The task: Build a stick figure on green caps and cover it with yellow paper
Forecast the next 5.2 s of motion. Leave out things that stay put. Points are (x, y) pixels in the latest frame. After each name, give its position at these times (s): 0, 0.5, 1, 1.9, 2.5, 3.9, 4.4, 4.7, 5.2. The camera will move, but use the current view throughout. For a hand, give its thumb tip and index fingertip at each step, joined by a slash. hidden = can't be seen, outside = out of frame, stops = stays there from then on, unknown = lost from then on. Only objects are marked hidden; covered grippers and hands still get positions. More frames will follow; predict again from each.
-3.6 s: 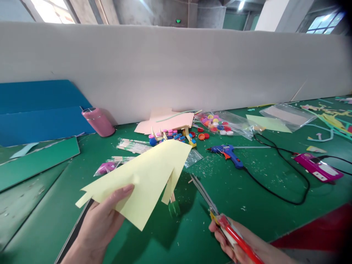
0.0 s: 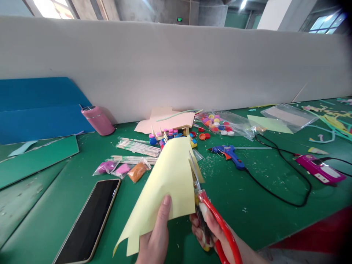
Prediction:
large yellow paper sheet: (164, 187) (138, 180) (161, 193) (155, 188) (153, 193) (127, 151) stops
narrow yellow paper strip: (197, 169) (174, 158) (199, 187) (212, 222) (210, 219) (197, 191) (175, 200) (174, 200) (171, 191)
scissors with red and yellow handles: (202, 198) (218, 194) (221, 187) stops
left hand: (168, 195)/(159, 186) (140, 187)/(129, 175) unknown
right hand: (206, 208)/(192, 221) (215, 206)/(215, 191) (200, 173)/(191, 171) (193, 178)/(185, 181) (192, 176)/(190, 186) (198, 176)/(192, 176) (175, 185)/(171, 181) (173, 192)/(175, 194) (171, 183)/(172, 185)

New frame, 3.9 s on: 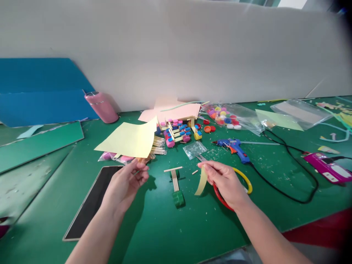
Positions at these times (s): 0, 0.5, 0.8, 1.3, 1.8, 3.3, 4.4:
narrow yellow paper strip: (202, 181) (180, 188) (178, 188) (175, 180) (175, 179) (177, 177) (177, 175)
left hand: (140, 162)/(145, 166) (183, 192)/(181, 206) (178, 189)/(177, 203) (171, 189)/(174, 190) (176, 199)/(174, 192) (179, 202)/(181, 188) (180, 201)/(181, 186)
right hand: (204, 166)/(197, 167) (181, 173)/(176, 170) (178, 180)/(179, 183) (175, 172)/(176, 174) (176, 171)/(175, 171) (177, 170)/(175, 169) (178, 170)/(178, 171)

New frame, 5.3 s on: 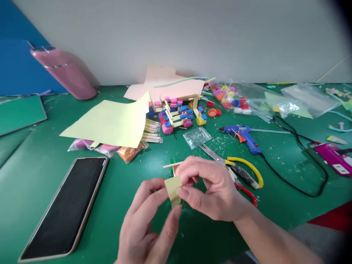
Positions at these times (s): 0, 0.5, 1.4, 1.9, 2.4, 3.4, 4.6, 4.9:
narrow yellow paper strip: (174, 191) (169, 182) (168, 206) (119, 183) hidden (193, 233) (154, 207) (155, 218)
blue hot glue gun: (242, 133) (242, 133) (242, 133) (242, 133) (242, 133) (261, 129) (233, 173) (211, 190)
left hand: (175, 211)/(181, 192) (173, 181)/(174, 190) (155, 190)/(180, 194) unknown
right hand: (178, 194)/(180, 196) (196, 176)/(194, 183) (196, 185)/(186, 186) unknown

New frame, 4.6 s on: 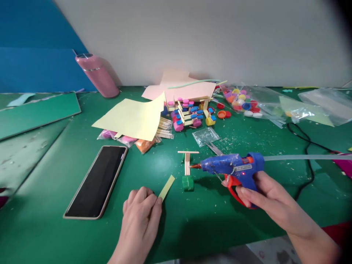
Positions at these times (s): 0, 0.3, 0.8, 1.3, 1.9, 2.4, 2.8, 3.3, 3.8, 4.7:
narrow yellow paper strip: (164, 191) (165, 200) (166, 198) stops
blue hot glue gun: (237, 167) (217, 181) (197, 187) (205, 174) (205, 189) (206, 187) (206, 188) (207, 188) (210, 190) (208, 187)
left hand: (161, 199)/(157, 215) (162, 204)/(157, 192) (164, 208)/(164, 207) (164, 209)/(164, 206) stops
right hand: (242, 187)/(235, 180) (224, 200)/(220, 197) (203, 209)/(196, 202) (208, 195)/(203, 182) (210, 211)/(203, 195) (209, 209)/(202, 193) (210, 208)/(204, 194) (213, 209)/(206, 196) (216, 210)/(210, 197) (213, 208)/(205, 198)

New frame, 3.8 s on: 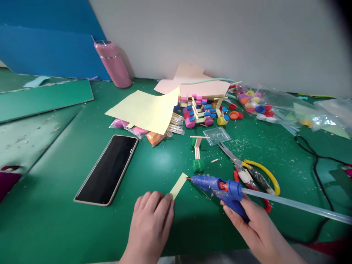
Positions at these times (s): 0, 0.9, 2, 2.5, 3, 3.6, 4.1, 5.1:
blue hot glue gun: (221, 188) (219, 186) (213, 191) (210, 195) (212, 195) (218, 192) (221, 195) (217, 191)
left hand: (172, 202)/(174, 198) (172, 202)/(174, 198) (170, 203)/(173, 198) (169, 206)/(172, 206) (163, 221)/(170, 211) (161, 229)/(167, 214) (165, 230)/(169, 214) (165, 227)/(170, 211)
right hand: (228, 210)/(221, 196) (225, 207)/(216, 197) (221, 212)/(210, 195) (220, 216)/(208, 198) (219, 217)/(208, 197) (226, 216)/(217, 198) (226, 218)/(217, 200) (225, 214)/(216, 198)

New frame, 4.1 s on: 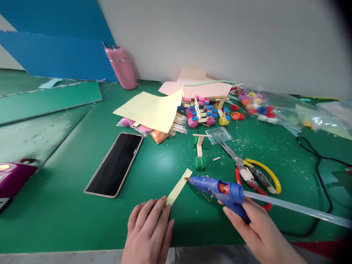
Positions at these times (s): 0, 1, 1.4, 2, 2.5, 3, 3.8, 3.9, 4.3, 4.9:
blue hot glue gun: (222, 190) (218, 186) (220, 184) (213, 193) (230, 182) (217, 197) (221, 186) (222, 184) (228, 183) (212, 195)
right hand: (227, 211)/(218, 195) (226, 208)/(217, 193) (226, 206)/(217, 192) (223, 210)/(212, 195) (231, 206)/(226, 192) (226, 217)/(218, 204) (229, 207)/(220, 195) (229, 206)/(221, 194) (229, 208)/(224, 197) (219, 214)/(211, 205)

